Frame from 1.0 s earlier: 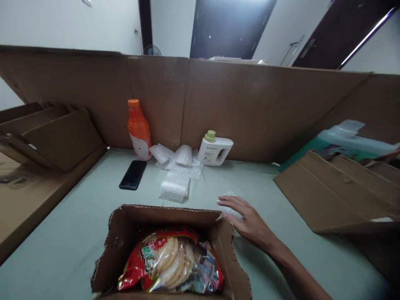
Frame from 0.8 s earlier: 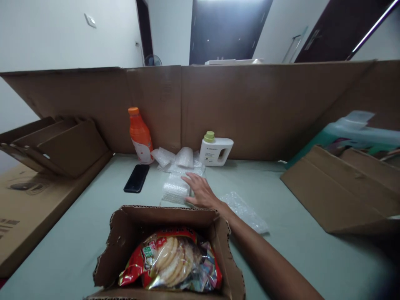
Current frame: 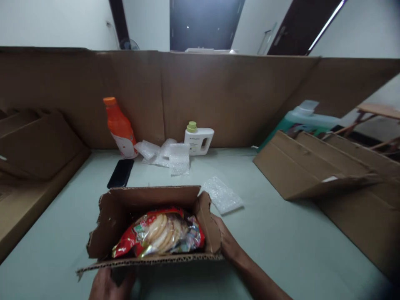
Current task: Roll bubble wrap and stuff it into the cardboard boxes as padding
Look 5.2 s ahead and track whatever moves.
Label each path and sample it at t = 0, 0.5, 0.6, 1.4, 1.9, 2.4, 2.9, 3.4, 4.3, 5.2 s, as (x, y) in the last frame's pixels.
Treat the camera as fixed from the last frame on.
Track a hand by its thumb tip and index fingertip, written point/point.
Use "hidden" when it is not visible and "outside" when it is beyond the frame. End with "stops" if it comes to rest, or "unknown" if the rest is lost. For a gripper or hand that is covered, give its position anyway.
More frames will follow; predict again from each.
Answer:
open cardboard box with snack bag: (156, 229) (167, 194) (168, 193) (164, 195) (172, 182) (170, 183) (170, 183) (181, 176) (177, 172) (177, 172)
long bubble wrap strip: (179, 158) (179, 158) (182, 152) (249, 262) (210, 238) (169, 264) (168, 273) (174, 249) (166, 285) (173, 271)
right hand: (204, 214)/(190, 212) (194, 160)/(194, 159) (188, 151)/(190, 150) (244, 240)/(237, 223) (210, 216)/(207, 193) (172, 280)/(162, 251) (205, 220)/(200, 215) (201, 191)/(201, 186) (186, 217)/(182, 200) (191, 299)/(185, 269)

